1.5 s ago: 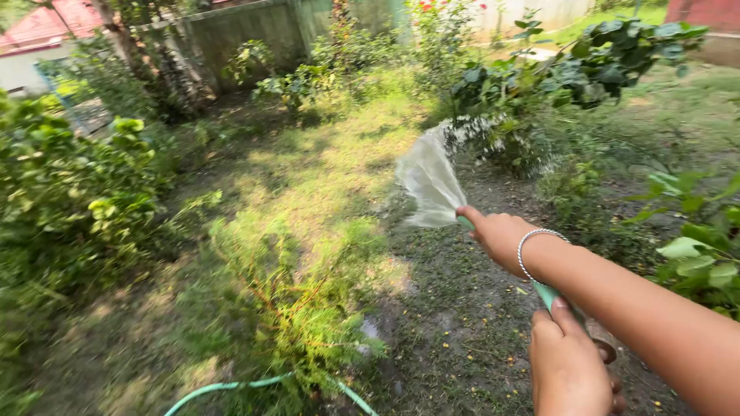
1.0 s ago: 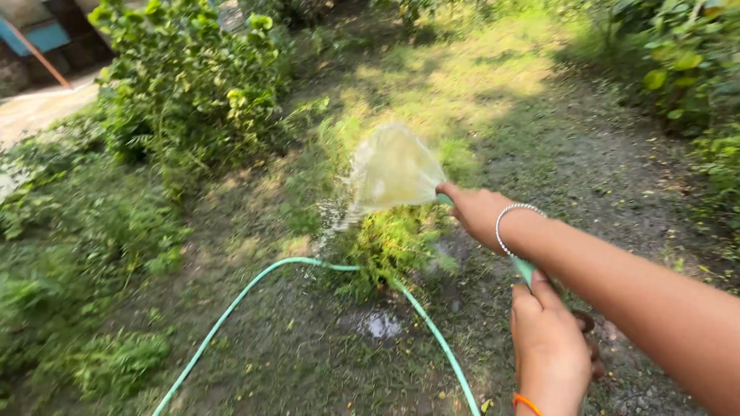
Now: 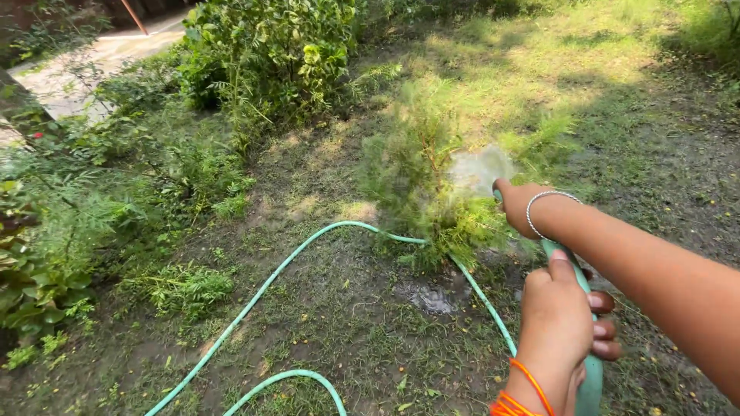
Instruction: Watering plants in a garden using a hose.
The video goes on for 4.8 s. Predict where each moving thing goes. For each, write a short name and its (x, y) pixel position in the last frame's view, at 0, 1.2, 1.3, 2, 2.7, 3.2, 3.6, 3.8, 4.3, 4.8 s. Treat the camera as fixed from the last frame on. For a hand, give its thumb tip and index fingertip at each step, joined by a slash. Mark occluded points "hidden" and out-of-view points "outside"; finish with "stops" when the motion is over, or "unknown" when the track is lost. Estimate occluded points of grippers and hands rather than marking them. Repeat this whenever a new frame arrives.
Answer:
light green garden hose: (553, 247) (501, 255) (450, 273) (238, 317) (234, 356) (232, 385) outside outside outside outside
left hand: (557, 255)/(584, 284) (506, 273)/(536, 293) (452, 290)/(480, 297) (220, 336)/(259, 325) (230, 378)/(266, 363) (228, 413)/(261, 405) outside outside outside outside
right hand: (519, 215)/(499, 189) (463, 215)/(435, 177) (396, 227)/(371, 189) (163, 278)/(117, 252) (154, 327)/(120, 299) (140, 351)/(119, 324) outside/(34, 378) outside/(43, 393) outside/(77, 380) outside

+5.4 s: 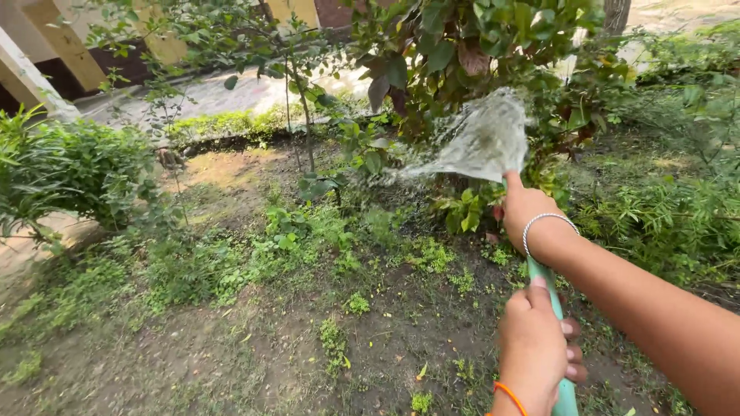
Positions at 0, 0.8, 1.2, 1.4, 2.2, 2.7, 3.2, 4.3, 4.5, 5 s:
light green garden hose: (539, 272) (529, 288) (512, 288) (515, 284) (518, 290) (518, 294) (536, 305) (573, 323) (612, 334) outside
left hand: (536, 279)/(561, 304) (516, 298)/(543, 325) (505, 301)/(530, 323) (508, 294)/(532, 313) (511, 299)/(538, 322) (508, 304)/(536, 327) (527, 315)/(555, 339) (569, 334)/(595, 361) (608, 342)/(631, 373) outside
right hand: (509, 208)/(510, 186) (496, 213)/(504, 178) (485, 215)/(486, 187) (480, 209)/(485, 181) (488, 223)/(491, 190) (490, 220)/(489, 197) (511, 235)/(510, 208) (540, 249)/(537, 218) (592, 260)/(586, 218) outside

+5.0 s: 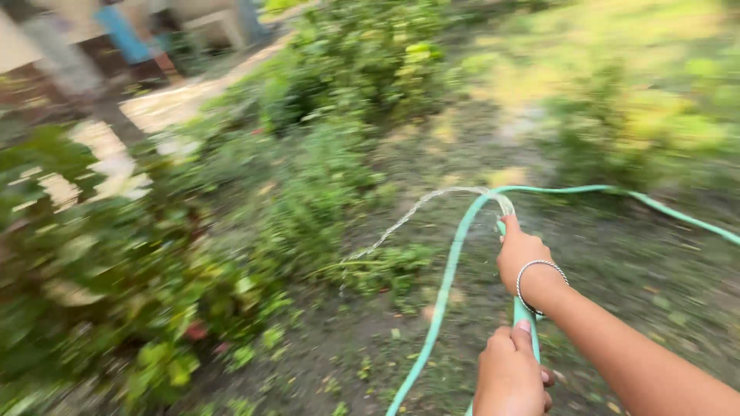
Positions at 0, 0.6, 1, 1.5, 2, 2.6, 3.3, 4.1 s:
light green garden hose: (524, 313) outside outside outside outside outside outside outside
left hand: (519, 321)/(532, 343) outside outside outside outside outside outside outside
right hand: (505, 245)/(506, 225) outside outside outside outside outside outside outside

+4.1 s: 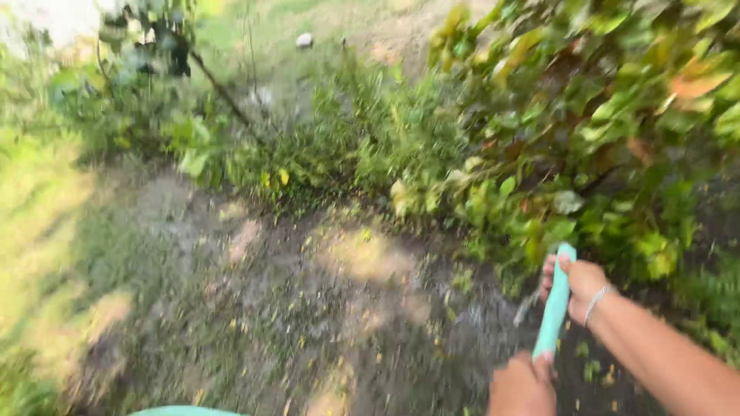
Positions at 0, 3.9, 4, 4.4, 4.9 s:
light green garden hose: (553, 318) outside (736, 264) outside outside
left hand: (545, 355)/(539, 372) (737, 289)/(713, 291) unknown
right hand: (559, 257)/(545, 265) outside outside outside outside

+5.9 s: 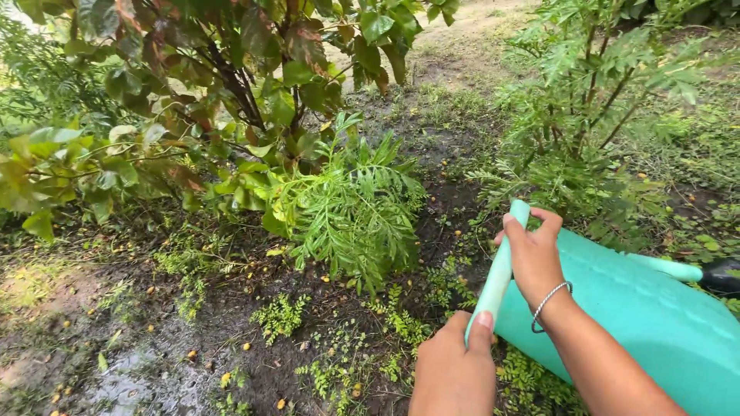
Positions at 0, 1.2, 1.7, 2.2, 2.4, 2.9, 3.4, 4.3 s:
light green garden hose: (497, 281) (495, 273) (504, 270) (502, 260) (520, 275) (543, 330) (529, 314) (535, 333)
turquoise plastic watering can: (638, 324) hidden hidden hidden (670, 290) (671, 324) (636, 313) (636, 313)
left hand: (481, 315)/(481, 337) (479, 310)/(482, 336) (483, 308)/(485, 333) (469, 291)/(481, 325) (478, 295)/(491, 338) (509, 328)/(512, 372) (510, 324)/(512, 359) (522, 339)/(531, 374)

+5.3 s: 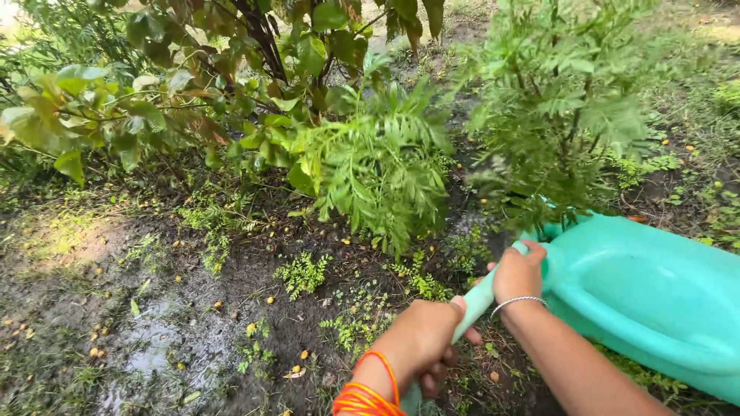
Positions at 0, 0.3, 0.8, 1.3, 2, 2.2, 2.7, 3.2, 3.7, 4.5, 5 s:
light green garden hose: (480, 298) (481, 289) (495, 276) (494, 274) (490, 271) (489, 271) (489, 272) (486, 270) (483, 267) (487, 260) (488, 255)
left hand: (459, 301)/(474, 343) (458, 295)/(473, 336) (475, 286)/(486, 328) (491, 291)/(475, 317) (484, 290)/(470, 310) (483, 289)/(469, 309) (481, 292)/(468, 309) (478, 289)/(464, 305) (480, 290)/(467, 308) (483, 285)/(469, 303) (477, 276)/(468, 299)
right hand: (510, 250)/(524, 238) (512, 241)/(531, 232) (519, 221)/(548, 200) (514, 214)/(550, 198) (510, 216)/(543, 198) (510, 217)/(543, 200) (509, 215)/(542, 197) (507, 216)/(541, 197) (494, 205)/(513, 180) (507, 192)/(533, 166) (504, 189)/(530, 166)

